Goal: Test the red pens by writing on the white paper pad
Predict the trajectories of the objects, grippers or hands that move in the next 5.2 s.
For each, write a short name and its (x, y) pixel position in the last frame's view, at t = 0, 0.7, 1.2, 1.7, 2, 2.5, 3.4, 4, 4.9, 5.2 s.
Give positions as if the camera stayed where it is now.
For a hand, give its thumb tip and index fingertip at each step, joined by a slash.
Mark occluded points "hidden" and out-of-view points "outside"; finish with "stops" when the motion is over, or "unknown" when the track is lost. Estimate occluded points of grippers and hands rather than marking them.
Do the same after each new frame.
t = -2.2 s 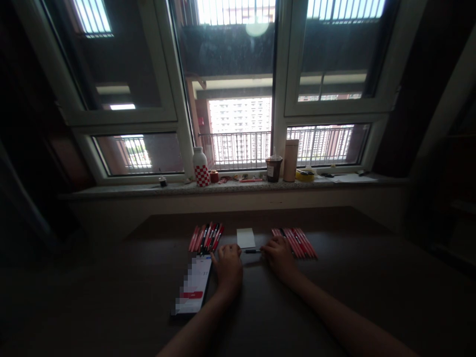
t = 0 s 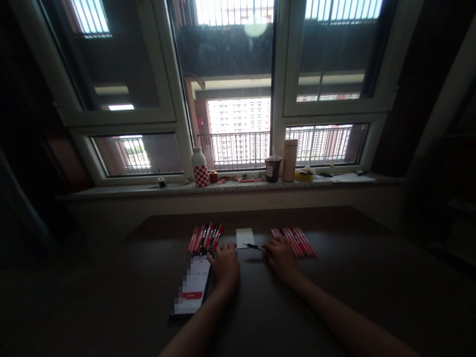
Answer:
left hand: (232, 254)/(236, 248) (239, 252)/(241, 249) (236, 251)/(237, 249) (236, 253)/(235, 251) (236, 254)/(235, 253) (236, 254)/(234, 253) (241, 253)/(243, 251) (239, 253)/(241, 252) (232, 251)/(232, 250) (230, 250)/(230, 249)
right hand: (265, 250)/(262, 250) (264, 251)/(260, 250) (265, 251)/(260, 249) (265, 250)/(261, 249) (266, 251)/(262, 250) (265, 251)/(261, 250) (264, 252)/(259, 250) (265, 252)/(259, 249) (271, 248)/(265, 246) (276, 249)/(269, 244)

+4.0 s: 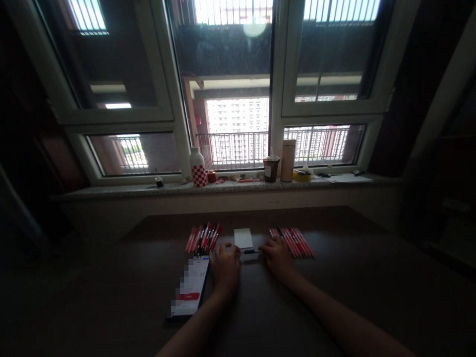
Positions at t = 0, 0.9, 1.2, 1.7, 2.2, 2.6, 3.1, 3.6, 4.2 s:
clear pen barrel: (254, 252) (258, 248) (261, 245) (265, 243) (263, 242) (262, 243) (261, 244) (258, 247) (255, 250)
black pen grip: (249, 252) (254, 248) (257, 245) (261, 243) (259, 241) (257, 242) (256, 243) (253, 246) (250, 249)
left hand: (237, 254)/(239, 253) (230, 251)/(230, 250) (228, 250)/(228, 250) (226, 250)/(227, 250) (231, 249)/(228, 248) (233, 250)/(230, 246) (237, 258)/(236, 253) (238, 259)/(235, 254) (240, 256)/(237, 247)
right hand: (263, 252)/(258, 250) (269, 249)/(263, 246) (275, 249)/(267, 244) (277, 247)/(272, 242) (276, 248)/(271, 243) (275, 248)/(269, 245) (272, 248)/(266, 245) (267, 250)/(263, 248) (265, 251)/(260, 249)

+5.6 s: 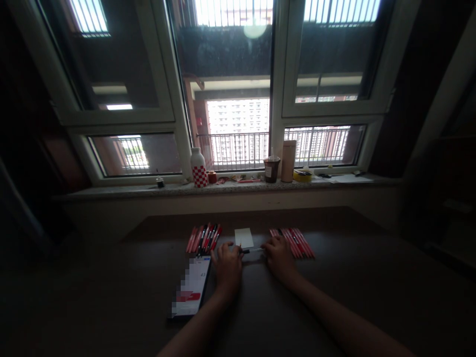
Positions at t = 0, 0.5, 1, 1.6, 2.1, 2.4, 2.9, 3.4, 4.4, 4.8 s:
right hand: (268, 251)/(261, 247) (270, 249)/(263, 246) (270, 249)/(264, 246) (269, 249)/(264, 247) (265, 251)/(259, 249) (260, 253)/(256, 250) stops

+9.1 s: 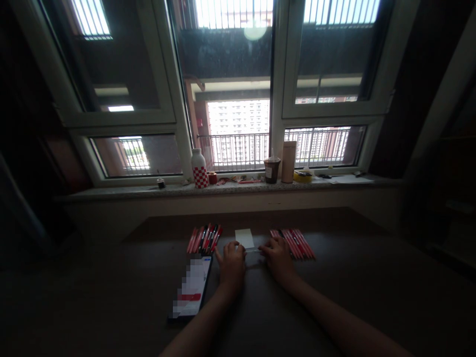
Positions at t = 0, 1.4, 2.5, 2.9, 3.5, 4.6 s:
left hand: (243, 253)/(244, 250) (244, 253)/(247, 250) (247, 258)/(250, 258) (248, 258)/(250, 254) (249, 259)/(250, 254) (251, 261)/(253, 256)

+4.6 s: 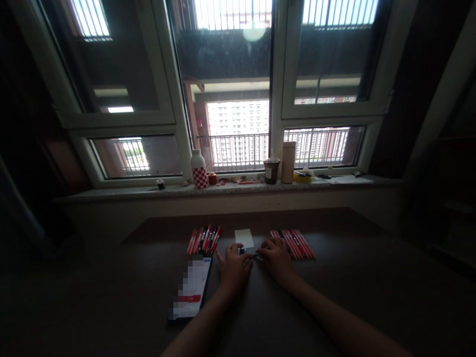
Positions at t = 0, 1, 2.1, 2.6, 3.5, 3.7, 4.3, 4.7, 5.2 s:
left hand: (251, 261)/(253, 257) (245, 254)/(247, 251) (249, 259)/(249, 257) (249, 259)/(249, 257) (252, 262)/(255, 257) (252, 262)/(254, 257) (252, 261)/(254, 257) (251, 261)/(254, 256) (247, 256)/(243, 245)

